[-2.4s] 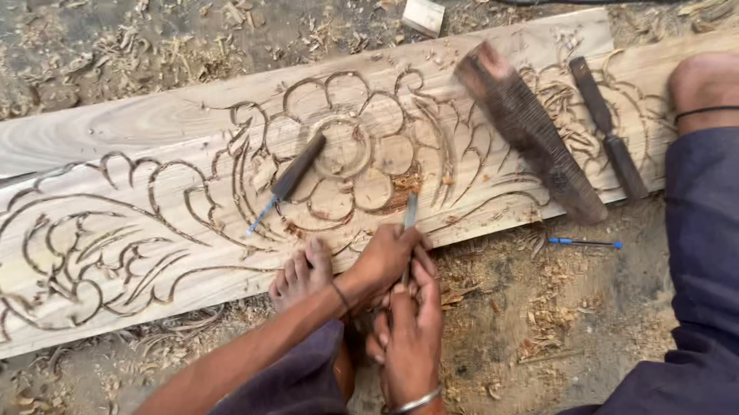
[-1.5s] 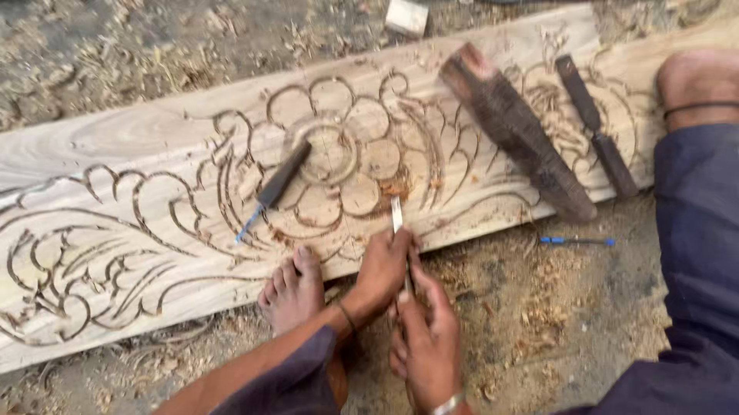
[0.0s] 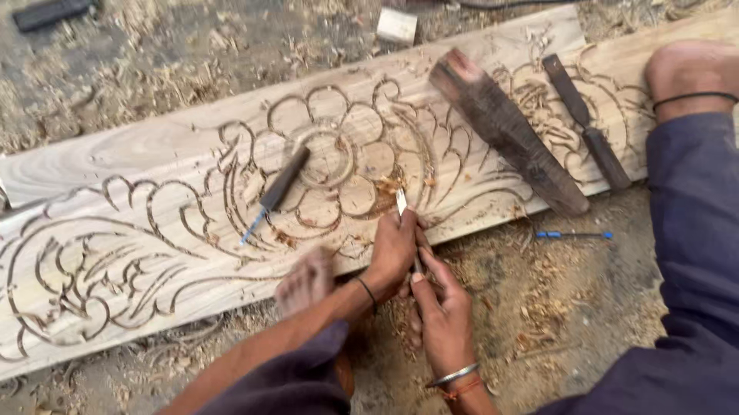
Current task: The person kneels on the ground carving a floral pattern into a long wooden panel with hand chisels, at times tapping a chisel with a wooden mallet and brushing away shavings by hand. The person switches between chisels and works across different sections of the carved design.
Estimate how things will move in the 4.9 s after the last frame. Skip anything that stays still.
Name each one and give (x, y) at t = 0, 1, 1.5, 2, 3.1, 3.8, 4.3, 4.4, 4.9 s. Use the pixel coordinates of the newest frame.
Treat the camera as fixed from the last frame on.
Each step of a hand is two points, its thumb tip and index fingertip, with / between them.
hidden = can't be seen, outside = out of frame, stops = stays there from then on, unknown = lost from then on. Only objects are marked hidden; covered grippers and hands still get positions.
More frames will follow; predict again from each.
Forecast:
steel chisel with dark wooden handle and shiny ferrule: (415, 261) (420, 238) (425, 245) (422, 250) (431, 244) (430, 247) (432, 246) (430, 237) (440, 242)
left hand: (413, 210)/(424, 233) (416, 200)/(426, 225) (417, 206)/(432, 230) (415, 208)/(427, 232) (421, 203)/(434, 225) (418, 205)/(431, 224) (419, 203)/(433, 221) (416, 197)/(431, 216) (422, 206)/(438, 224)
right hand: (419, 281)/(424, 251) (427, 267)/(430, 242) (432, 274)/(436, 249) (426, 280)/(428, 257) (439, 274)/(438, 249) (439, 273)/(438, 245) (439, 274)/(438, 247) (438, 263)/(436, 241) (452, 262)/(445, 237)

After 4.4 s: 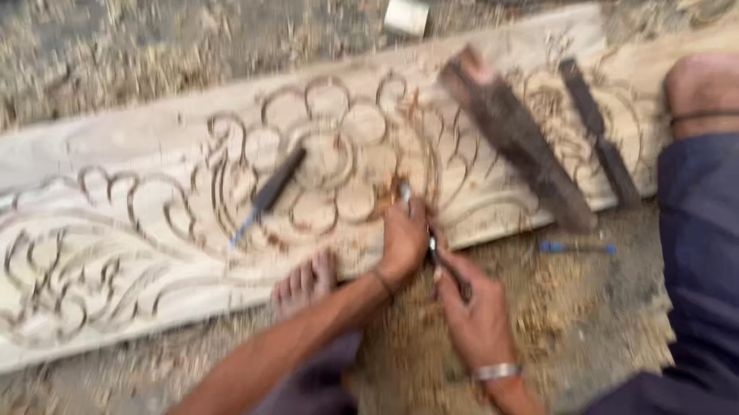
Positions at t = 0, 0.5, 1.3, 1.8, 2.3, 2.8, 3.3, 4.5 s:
steel chisel with dark wooden handle and shiny ferrule: (432, 244) (442, 250) (443, 241) (443, 237) (443, 235) (452, 238) (441, 237) (451, 236)
right hand: (440, 275)/(439, 250) (454, 275)/(448, 246) (464, 273)/(459, 246) (460, 264)/(453, 240) (565, 268)/(520, 263) (508, 263)/(495, 254) (507, 274)/(483, 255) (567, 280)/(525, 265)

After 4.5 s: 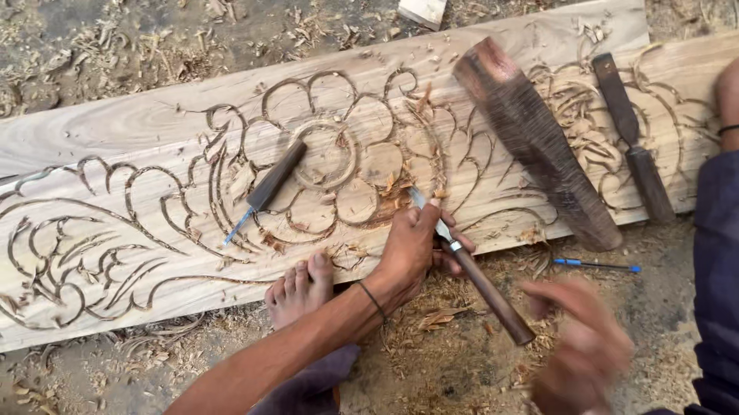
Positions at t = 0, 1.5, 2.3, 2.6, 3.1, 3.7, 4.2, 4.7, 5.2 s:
steel chisel with dark wooden handle and shiny ferrule: (455, 246) (462, 257) (453, 236) (459, 231) (466, 220) (472, 216) (496, 221) (523, 212) (457, 262)
left hand: (434, 203)/(448, 220) (438, 209)/(456, 231) (429, 199)/(446, 214) (431, 188)/(449, 208) (432, 187)/(448, 202) (431, 184)/(451, 199) (452, 195)/(470, 205) (427, 241)/(444, 206) (428, 227)/(437, 242)
right hand: (575, 314)/(530, 288) (492, 304)/(490, 271) (480, 282)/(473, 252) (487, 272)/(484, 246) (563, 228)/(547, 216) (515, 224)/(515, 240) (531, 249)/(539, 240) (553, 257)/(544, 250) (481, 310)/(479, 271)

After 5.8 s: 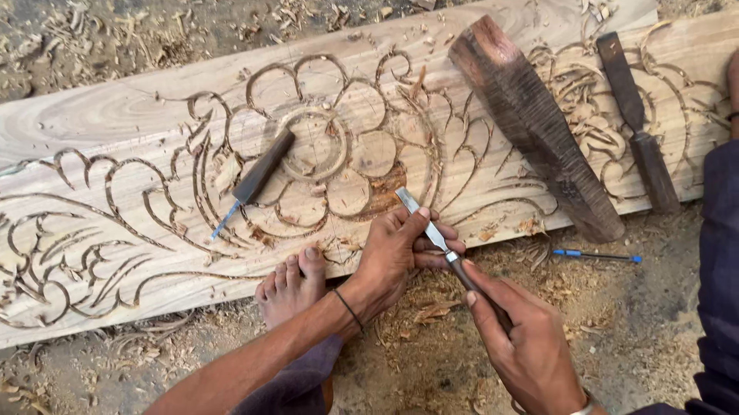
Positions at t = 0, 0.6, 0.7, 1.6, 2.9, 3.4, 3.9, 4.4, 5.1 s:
steel chisel with dark wooden handle and shiny ferrule: (450, 256) (453, 255) (450, 252) (452, 250) (445, 230) (450, 238) (445, 227) (453, 219) (454, 251)
left hand: (421, 209)/(434, 224) (420, 208)/(435, 222) (421, 206)/(434, 217) (422, 198)/(433, 207) (419, 192)/(434, 202) (419, 194)/(438, 212) (413, 185)/(432, 200) (419, 182)/(437, 193) (418, 198)/(434, 215)
right hand: (472, 302)/(469, 263) (473, 291)/(471, 255) (474, 288)/(470, 253) (477, 285)/(471, 249) (469, 277)/(465, 244) (476, 282)/(470, 250) (472, 273)/(468, 245) (486, 265)/(478, 234) (475, 284)/(471, 250)

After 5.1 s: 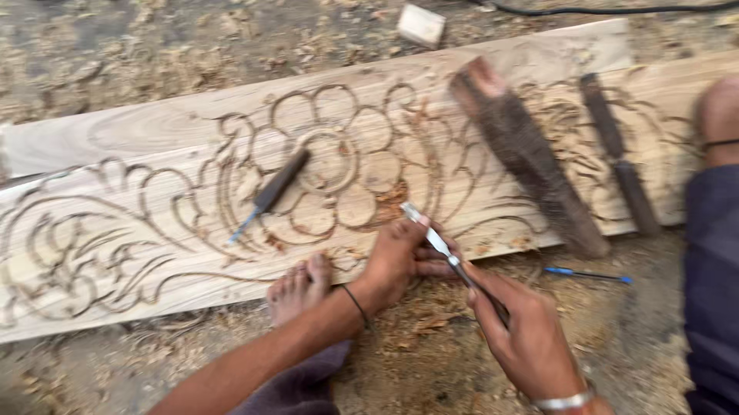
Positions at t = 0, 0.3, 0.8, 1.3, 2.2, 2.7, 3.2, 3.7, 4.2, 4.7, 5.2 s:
steel chisel with dark wooden handle and shiny ferrule: (453, 261) (449, 260) (445, 252) (438, 254) (434, 261) (434, 260) (434, 258) (433, 255) (444, 246) (480, 218) (440, 266)
left hand: (421, 213)/(435, 229) (423, 215)/(437, 233) (418, 218)/(424, 225) (416, 210)/(428, 225) (410, 210)/(417, 220) (407, 212)/(414, 219) (412, 212)/(421, 224) (409, 209)/(419, 222) (414, 200)/(427, 214) (372, 168)/(369, 142) (415, 274)/(410, 270)
right hand: (471, 288)/(468, 259) (470, 292)/(466, 263) (469, 292)/(464, 261) (459, 290)/(455, 262) (450, 292)/(446, 256) (450, 289)/(448, 260) (450, 296)/(448, 266) (450, 292)/(445, 261) (457, 269)/(458, 243) (496, 261)/(498, 226) (455, 302)/(455, 264)

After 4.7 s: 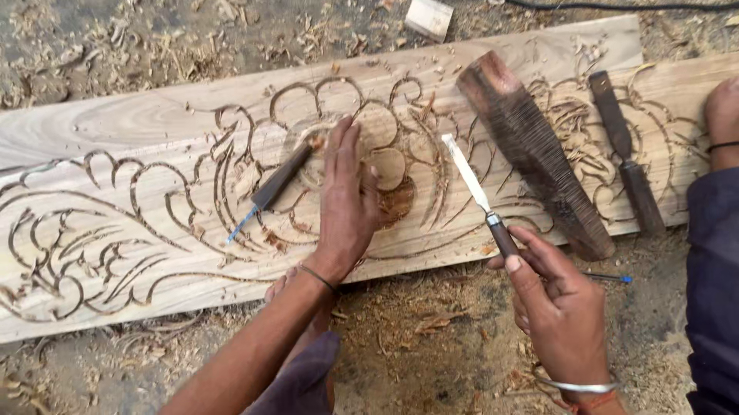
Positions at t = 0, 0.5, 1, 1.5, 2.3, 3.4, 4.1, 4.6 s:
steel chisel with dark wooden handle and shiny ferrule: (492, 219) (450, 267) (438, 267) (433, 263) (432, 264) (419, 266) (474, 244) (426, 272)
left hand: (379, 165)/(375, 136) (422, 275)/(417, 271) (418, 231)/(424, 252) (414, 228)/(419, 241) (416, 230)/(424, 242) (408, 223)/(414, 233) (406, 229)/(411, 212) (369, 240)/(375, 236)
right hand: (509, 264)/(510, 227) (465, 305)/(466, 266) (453, 305)/(456, 268) (454, 302)/(452, 271) (450, 300)/(445, 268) (432, 308)/(431, 276) (482, 293)/(493, 249) (441, 315)/(436, 277)

